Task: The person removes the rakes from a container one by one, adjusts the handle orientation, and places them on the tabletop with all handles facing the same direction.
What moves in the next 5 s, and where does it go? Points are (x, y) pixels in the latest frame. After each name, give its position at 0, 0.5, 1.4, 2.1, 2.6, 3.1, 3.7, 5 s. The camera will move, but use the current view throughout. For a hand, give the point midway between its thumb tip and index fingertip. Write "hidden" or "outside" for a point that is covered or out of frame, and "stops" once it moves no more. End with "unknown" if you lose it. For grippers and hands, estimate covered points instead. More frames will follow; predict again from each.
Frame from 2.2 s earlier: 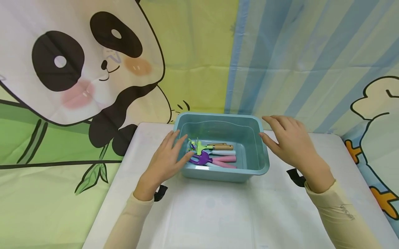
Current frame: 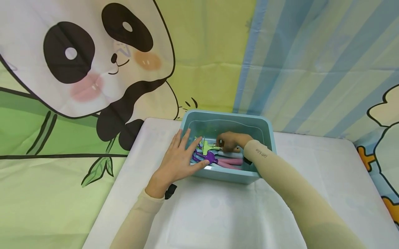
green rake with wooden handle: (219, 147) (221, 150) (222, 147) (229, 138) (237, 132) (266, 129) (291, 136) (288, 157)
right hand: (219, 150) (223, 153) (221, 151) (227, 141) (237, 135) (264, 131) (290, 140) (286, 160)

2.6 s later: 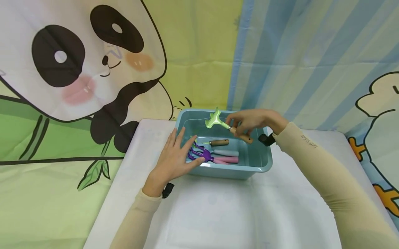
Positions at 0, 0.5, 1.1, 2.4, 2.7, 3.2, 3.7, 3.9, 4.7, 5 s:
green rake with wooden handle: (229, 128) (258, 125) (282, 130) (281, 151) stops
right hand: (230, 131) (256, 126) (282, 134) (280, 154) (281, 154) (282, 153) (283, 154) (284, 155) (283, 137) (274, 127)

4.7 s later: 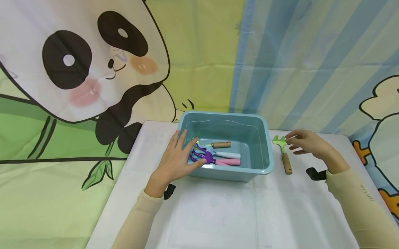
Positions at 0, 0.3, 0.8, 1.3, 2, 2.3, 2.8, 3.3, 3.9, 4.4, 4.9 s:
light blue rake: (216, 154) (216, 154) (216, 154) (216, 154) (216, 154) (216, 154) (217, 153) (218, 154) (219, 146) (222, 142) (224, 138)
right hand: (285, 140) (275, 130) (245, 117) (218, 126) (213, 142) (213, 148) (215, 154) (216, 155) (217, 148) (220, 144) (222, 140)

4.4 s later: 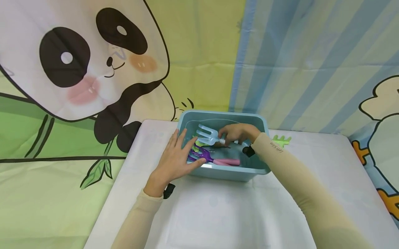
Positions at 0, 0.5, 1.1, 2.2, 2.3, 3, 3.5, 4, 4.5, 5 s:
light blue rake: (222, 141) (224, 138) (235, 134) (288, 135) (295, 138) (308, 155) (308, 160) stops
right hand: (220, 143) (222, 140) (233, 135) (286, 137) (293, 140) (306, 156) (306, 163) stops

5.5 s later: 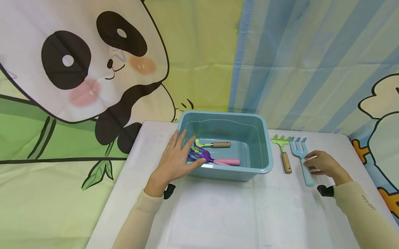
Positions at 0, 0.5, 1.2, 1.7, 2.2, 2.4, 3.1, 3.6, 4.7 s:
right hand: (306, 161) (301, 153) (289, 137) (278, 125) (255, 116) (245, 117) (213, 128) (212, 134) (216, 149)

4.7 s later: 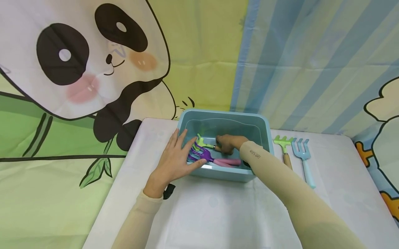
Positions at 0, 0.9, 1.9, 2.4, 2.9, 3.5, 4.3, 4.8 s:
green rake with wooden handle: (214, 147) (215, 146) (220, 139) (224, 135) (237, 129) (263, 126) (307, 136) (323, 147)
right hand: (217, 149) (215, 150) (221, 145) (224, 140) (237, 134) (263, 132) (305, 142) (321, 152)

